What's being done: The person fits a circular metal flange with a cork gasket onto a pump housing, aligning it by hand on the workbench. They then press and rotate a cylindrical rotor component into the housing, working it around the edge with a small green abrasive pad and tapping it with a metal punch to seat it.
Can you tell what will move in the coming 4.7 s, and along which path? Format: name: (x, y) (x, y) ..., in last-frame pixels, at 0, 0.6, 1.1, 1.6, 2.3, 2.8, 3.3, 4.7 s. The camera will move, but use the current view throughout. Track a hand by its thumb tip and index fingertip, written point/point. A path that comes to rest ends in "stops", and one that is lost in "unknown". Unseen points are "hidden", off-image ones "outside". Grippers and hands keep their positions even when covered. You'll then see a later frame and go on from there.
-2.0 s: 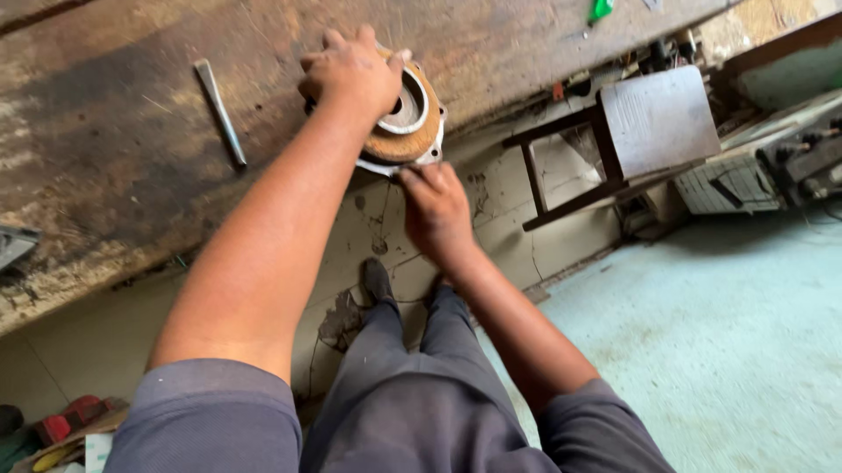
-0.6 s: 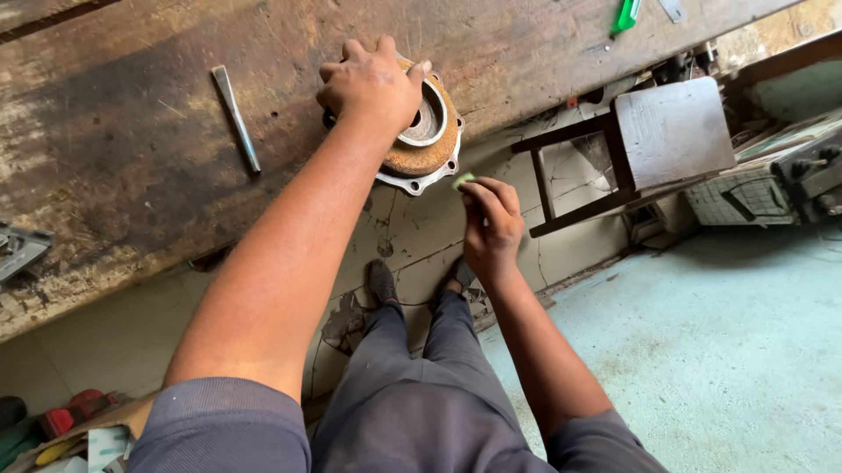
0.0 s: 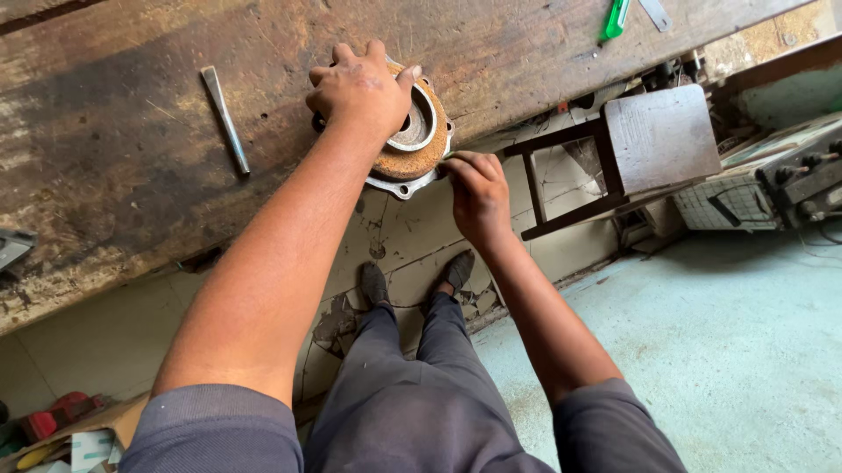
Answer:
small green abrasive pad: (445, 164) (449, 159) (431, 174) (442, 160) (441, 158) (450, 143) (460, 202) (445, 139)
left hand: (412, 71)/(370, 53) (415, 73)/(373, 55) (408, 73)/(364, 54) (404, 73)/(360, 51) (403, 71)/(359, 48) (408, 70)/(363, 46) (407, 73)/(367, 53) (422, 94)/(403, 72)
right hand: (447, 183)/(438, 178) (449, 183)/(439, 179) (450, 177)/(440, 176) (447, 176)/(437, 169) (446, 169)/(437, 161) (453, 167)/(445, 159) (463, 202)/(456, 195) (455, 156)/(447, 145)

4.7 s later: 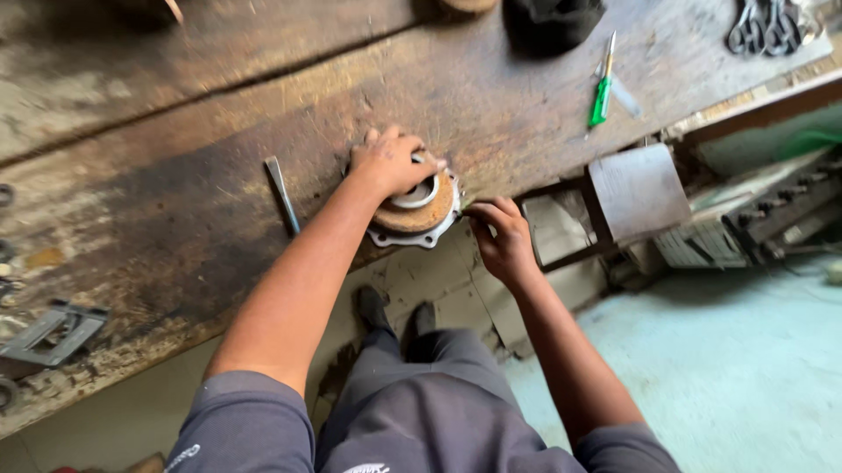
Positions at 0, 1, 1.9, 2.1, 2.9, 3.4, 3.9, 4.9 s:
round rusty metal flange cover: (403, 192) (413, 206) (414, 204) (413, 204) (413, 202) (405, 199) (398, 193) (395, 192)
small green abrasive pad: (466, 206) (456, 235) (466, 225) (466, 225) (468, 215) (446, 231) (455, 202) (454, 202)
right hand: (475, 221)/(468, 211) (465, 243)/(450, 234) (468, 240)/(456, 230) (466, 242)/(456, 232) (464, 237)/(454, 229) (467, 234)/(455, 230) (467, 232)/(461, 233) (461, 225)/(452, 220)

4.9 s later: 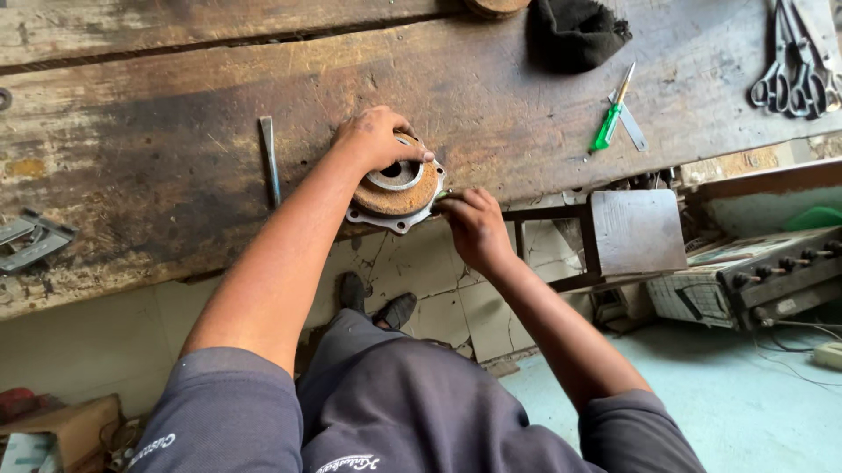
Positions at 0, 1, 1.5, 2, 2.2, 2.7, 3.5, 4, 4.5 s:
round rusty metal flange cover: (388, 177) (412, 193) (409, 210) (412, 211) (412, 213) (405, 203) (394, 196) (411, 204) (420, 204)
small green abrasive pad: (442, 198) (454, 262) (446, 237) (455, 237) (457, 227) (453, 215) (434, 220) (443, 231) (460, 230)
left hand: (432, 163)/(410, 137) (438, 174)/(441, 154) (414, 179)/(406, 157) (453, 194)/(451, 172) (452, 193)/(452, 168) (445, 176)/(439, 152) (429, 159)/(425, 147) (445, 164)/(438, 150) (453, 161)/(443, 146)
right hand: (445, 222)/(436, 215) (454, 278)/(457, 270) (451, 253)/(446, 240) (459, 252)/(447, 238) (461, 253)/(447, 237) (443, 239)/(435, 229) (422, 246)/(412, 235) (441, 254)/(427, 243) (453, 251)/(439, 242)

